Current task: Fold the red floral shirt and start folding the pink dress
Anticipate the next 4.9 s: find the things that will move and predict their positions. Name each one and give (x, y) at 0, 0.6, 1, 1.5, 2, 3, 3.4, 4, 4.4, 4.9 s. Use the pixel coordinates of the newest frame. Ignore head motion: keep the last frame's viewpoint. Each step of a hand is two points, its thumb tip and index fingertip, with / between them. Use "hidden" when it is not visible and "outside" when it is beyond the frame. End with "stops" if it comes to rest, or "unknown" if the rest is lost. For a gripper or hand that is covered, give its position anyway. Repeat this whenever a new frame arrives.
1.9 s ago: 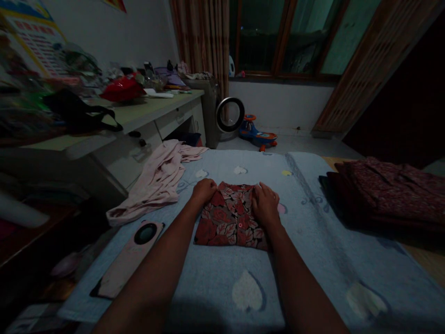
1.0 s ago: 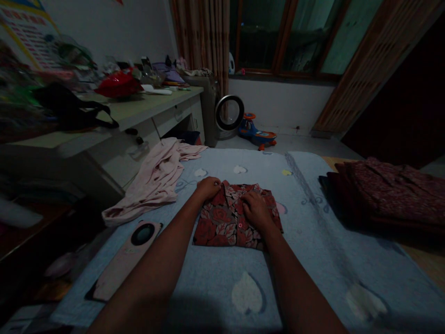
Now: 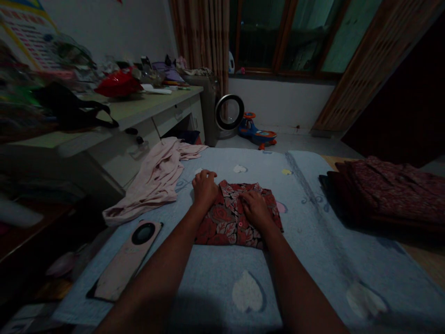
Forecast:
left hand: (215, 185)/(217, 179) (233, 208)/(237, 199) (232, 209)/(233, 201) (234, 204)/(233, 206) (234, 206)/(237, 206) (235, 202)/(236, 202) (235, 206)/(238, 201) (249, 218)/(247, 201) (249, 219)/(248, 202) (225, 199)/(225, 184)
right hand: (245, 203)/(239, 197) (245, 201)/(240, 199) (243, 201)/(238, 200) (245, 201)/(239, 200) (244, 202)/(239, 198) (243, 204)/(238, 201) (246, 205)/(239, 200) (253, 201)/(252, 191) stops

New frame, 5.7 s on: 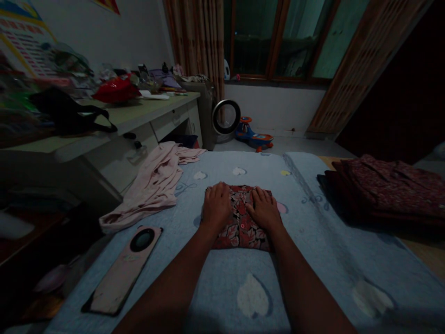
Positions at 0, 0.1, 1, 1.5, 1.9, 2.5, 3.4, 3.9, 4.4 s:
left hand: (229, 199)/(228, 187) (234, 200)/(232, 190) (233, 207)/(233, 203) (231, 204)/(233, 202) (235, 203)/(238, 201) (237, 215)/(239, 202) (236, 216)/(246, 198) (238, 217)/(245, 202) (246, 211)/(246, 202)
right hand: (247, 204)/(252, 191) (247, 204)/(252, 191) (243, 202)/(239, 200) (241, 205)/(240, 198) (240, 204)/(241, 202) (247, 202)/(240, 204) (252, 205)/(243, 200) (248, 202)/(249, 191) (261, 194)/(257, 189)

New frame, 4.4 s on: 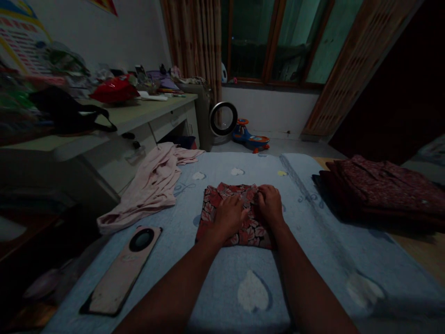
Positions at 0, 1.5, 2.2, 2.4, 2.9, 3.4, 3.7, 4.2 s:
left hand: (245, 210)/(245, 201) (245, 213)/(246, 201) (227, 203)/(224, 187) (225, 199)/(226, 189) (233, 207)/(237, 201) (233, 213)/(234, 206) (234, 215)/(234, 205) (229, 208)/(230, 205)
right hand: (259, 194)/(256, 188) (250, 202)/(248, 191) (246, 205)/(243, 193) (246, 204)/(243, 192) (241, 203)/(237, 201) (238, 206)/(235, 206) stops

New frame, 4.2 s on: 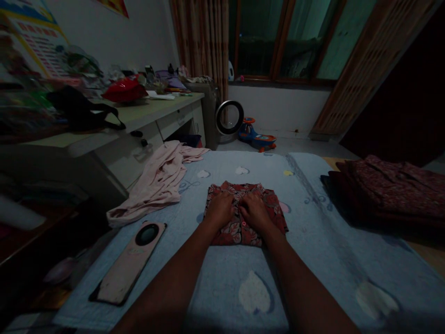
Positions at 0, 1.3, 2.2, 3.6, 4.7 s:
left hand: (232, 206)/(234, 203) (240, 206)/(242, 198) (242, 209)/(245, 196) (237, 208)/(231, 192) (242, 210)/(248, 199)
right hand: (243, 206)/(240, 206) (249, 205)/(241, 192) (251, 204)/(249, 206) (250, 205)/(249, 196) (255, 203)/(248, 195)

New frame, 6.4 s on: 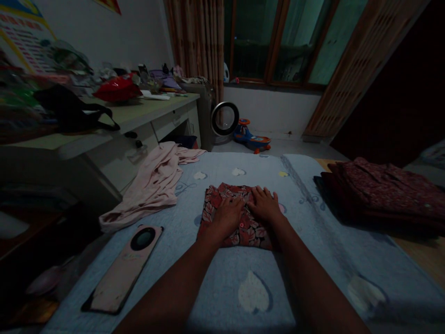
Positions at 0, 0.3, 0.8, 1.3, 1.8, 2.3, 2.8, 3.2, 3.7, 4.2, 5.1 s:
left hand: (241, 211)/(246, 203) (240, 209)/(245, 201) (243, 214)/(246, 207) (245, 214)/(243, 214) (240, 214)/(240, 212) (236, 209)/(238, 206) (251, 222)/(251, 207) (251, 227)/(250, 208) (234, 213)/(232, 197) (229, 213)/(225, 198) (219, 210)/(218, 210)
right hand: (248, 202)/(252, 189) (258, 204)/(256, 194) (253, 212)/(254, 200) (254, 211)/(253, 198) (251, 213)/(244, 203) (245, 217)/(237, 212) (256, 208)/(250, 201) (255, 208)/(252, 199) (255, 209)/(252, 199) (251, 210)/(251, 198) (267, 211)/(272, 211)

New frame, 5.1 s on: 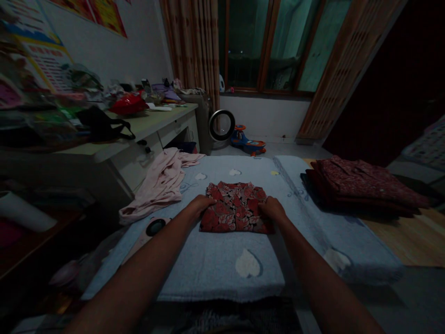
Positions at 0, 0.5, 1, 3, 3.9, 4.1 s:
red floral shirt: (236, 208) (236, 207) (236, 208) (377, 166) (362, 178) (358, 179)
left hand: (219, 203)/(217, 203) (220, 200)/(222, 199) (221, 200)/(224, 199) (365, 162)/(355, 151) (356, 174)/(354, 164) (350, 179)/(342, 169)
right hand: (260, 204)/(265, 204) (256, 202)/(260, 203) (255, 201)/(254, 200) unknown

